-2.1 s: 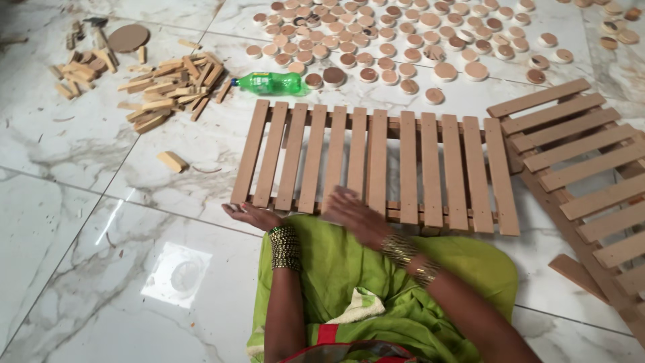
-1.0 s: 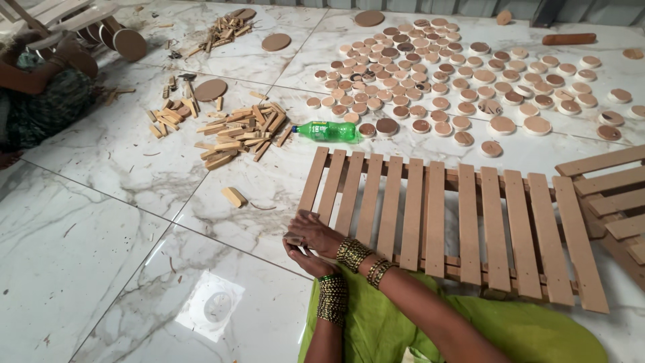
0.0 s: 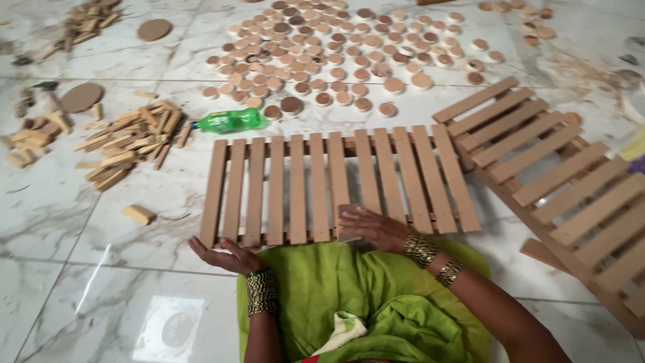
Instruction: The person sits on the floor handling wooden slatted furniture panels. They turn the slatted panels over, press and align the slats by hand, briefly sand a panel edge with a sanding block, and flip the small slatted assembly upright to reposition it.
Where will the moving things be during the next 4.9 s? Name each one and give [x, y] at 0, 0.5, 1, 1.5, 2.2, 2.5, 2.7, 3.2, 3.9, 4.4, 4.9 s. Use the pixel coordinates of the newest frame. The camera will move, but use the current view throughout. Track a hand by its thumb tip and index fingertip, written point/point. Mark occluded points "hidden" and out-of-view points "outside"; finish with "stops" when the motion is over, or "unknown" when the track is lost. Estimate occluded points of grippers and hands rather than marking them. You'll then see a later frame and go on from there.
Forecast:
small brown sandpaper piece: [348, 223] [450, 212] [450, 168] [395, 133] [255, 142] [215, 151] [219, 148] [284, 141] [343, 137] [344, 153] [374, 138]
left hand: [221, 240]/[193, 240] [283, 221]/[267, 204] [282, 223]/[271, 207] [311, 225]/[304, 201] [312, 224]/[302, 205] [312, 225]/[303, 209] [313, 224]/[302, 206] [309, 222]/[304, 200] [306, 221]/[303, 200] stops
right hand: [365, 234]/[339, 229] [460, 227]/[442, 211] [438, 180]/[442, 160] [388, 134]/[393, 118] [248, 151]/[248, 134] [209, 161]/[203, 145] [212, 155]/[201, 141] [280, 144]/[271, 131] [352, 146]/[333, 132] [347, 159]/[331, 144] [368, 145]/[368, 121]

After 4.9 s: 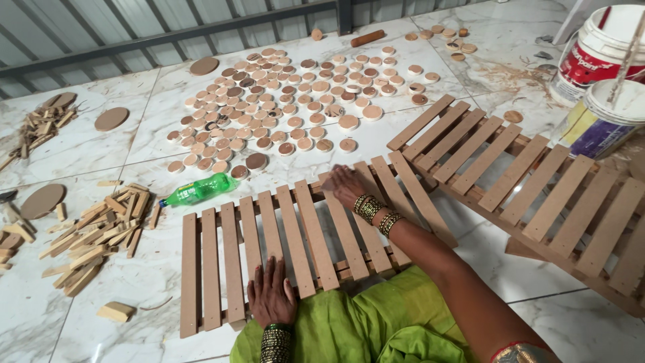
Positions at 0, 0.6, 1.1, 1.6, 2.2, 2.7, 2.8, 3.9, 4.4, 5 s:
small brown sandpaper piece: [336, 180] [402, 171] [426, 237] [325, 281] [416, 252] [418, 223] [417, 224] [383, 247] [322, 271] [430, 205]
left hand: [285, 280]/[280, 258] [285, 280]/[279, 258] [285, 280]/[278, 261] [301, 288]/[294, 267] [305, 287]/[297, 266] [305, 287]/[297, 266] [305, 288]/[296, 267] [306, 285]/[296, 264] [301, 287]/[288, 266] [304, 284]/[294, 265]
right hand: [332, 188]/[326, 166] [395, 176]/[399, 164] [424, 251]/[425, 227] [332, 302]/[321, 278] [422, 257]/[406, 249] [450, 243]/[423, 215] [444, 238]/[415, 217] [381, 258]/[379, 234] [332, 285]/[308, 269] [430, 210]/[424, 198]

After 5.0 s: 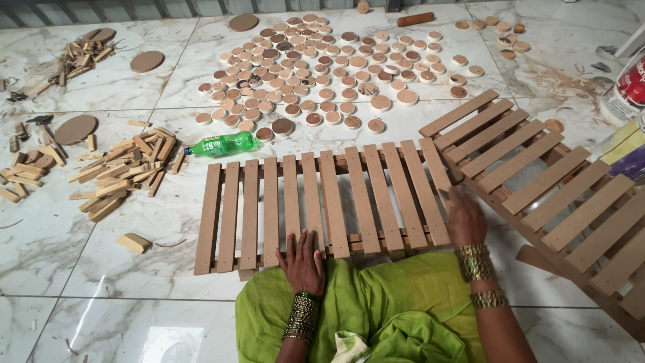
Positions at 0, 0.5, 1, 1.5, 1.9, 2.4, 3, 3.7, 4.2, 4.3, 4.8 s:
small brown sandpaper piece: [453, 198] [373, 214] [400, 184] [415, 181] [316, 204] [382, 176] [353, 207] [367, 154] [432, 165] [430, 176] [376, 225]
right hand: [453, 202]/[449, 190] [373, 228]/[367, 203] [396, 185]/[391, 177] [410, 182]/[413, 173] [310, 205]/[304, 192] [377, 179]/[376, 162] [351, 213]/[349, 196] [362, 157]/[363, 141] [423, 164]/[430, 152] [421, 178]/[428, 164] [380, 234]/[371, 219]

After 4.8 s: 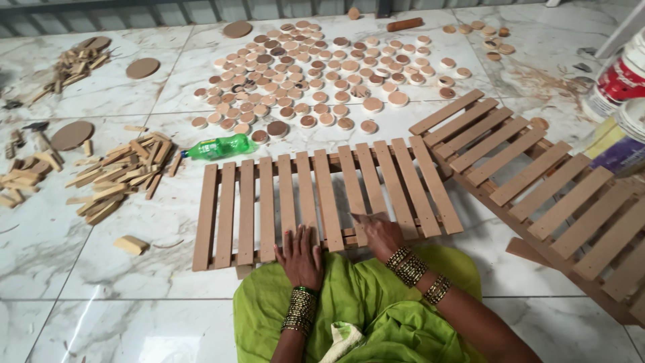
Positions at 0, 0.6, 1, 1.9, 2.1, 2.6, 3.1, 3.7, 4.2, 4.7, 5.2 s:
small brown sandpaper piece: [369, 220] [332, 224] [324, 205] [217, 172] [196, 188] [263, 161] [252, 170] [206, 176] [309, 159] [238, 173] [209, 177]
left hand: [316, 245]/[307, 227] [325, 241]/[323, 217] [330, 216]/[328, 197] [232, 168]/[225, 154] [204, 175]/[197, 172] [275, 155]/[265, 147] [262, 172]/[258, 153] [223, 166]/[211, 156] [320, 155]/[322, 138] [245, 160]/[239, 157] [219, 168]/[209, 158]
right hand: [373, 229]/[365, 214] [334, 227]/[337, 228] [364, 215]/[375, 188] stops

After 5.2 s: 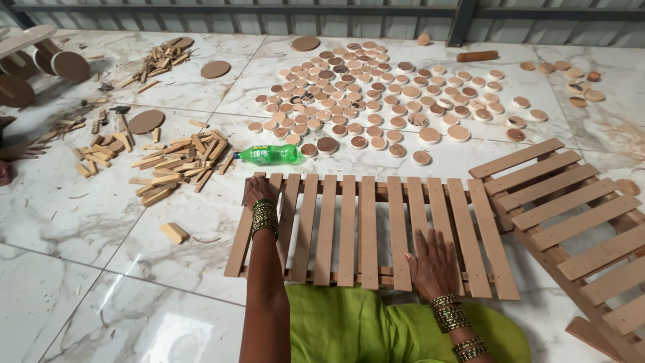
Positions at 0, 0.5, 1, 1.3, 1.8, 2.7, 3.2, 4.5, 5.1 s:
small brown sandpaper piece: [256, 187] [348, 187] [275, 198] [242, 213] [258, 212] [268, 204] [387, 215] [292, 233] [378, 256]
left hand: [267, 179]/[260, 168] [363, 184]/[361, 167] [284, 196]/[283, 176] [252, 208]/[245, 186] [277, 215]/[273, 198] [277, 203]/[267, 183] [394, 219]/[399, 198] [301, 239]/[295, 218] [381, 268]/[395, 249]
right hand: [408, 255]/[420, 230] [408, 254]/[419, 230] [408, 254]/[419, 230] [408, 254]/[419, 230] [407, 253]/[418, 228] [409, 253]/[418, 231] [409, 254]/[419, 232] [414, 253]/[420, 233] [423, 248]/[423, 235]

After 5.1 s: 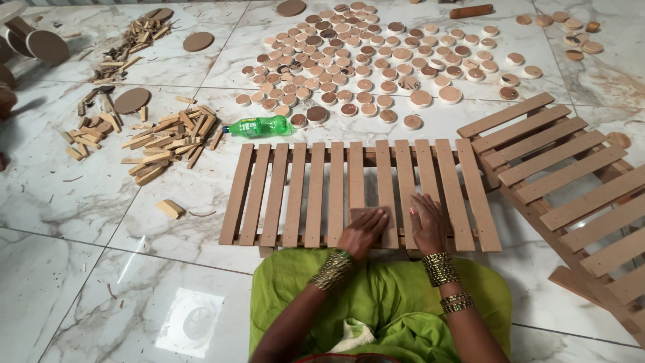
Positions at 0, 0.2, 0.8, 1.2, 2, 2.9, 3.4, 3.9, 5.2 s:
small brown sandpaper piece: [369, 219] [314, 221] [263, 230] [366, 233] [365, 236] [444, 242] [416, 249] [374, 248] [375, 248]
left hand: [372, 230]/[385, 211] [303, 238]/[331, 217] [264, 249]/[271, 216] [371, 246]/[377, 223] [333, 218]/[327, 198] [339, 221]/[333, 201] stops
right hand: [412, 208]/[412, 196] [413, 208]/[412, 197] [413, 210]/[411, 199] [415, 208]/[411, 198] [366, 250]/[356, 226] [457, 256]/[441, 241] [429, 265]/[411, 244] [374, 262]/[370, 241] [378, 263]/[371, 242]

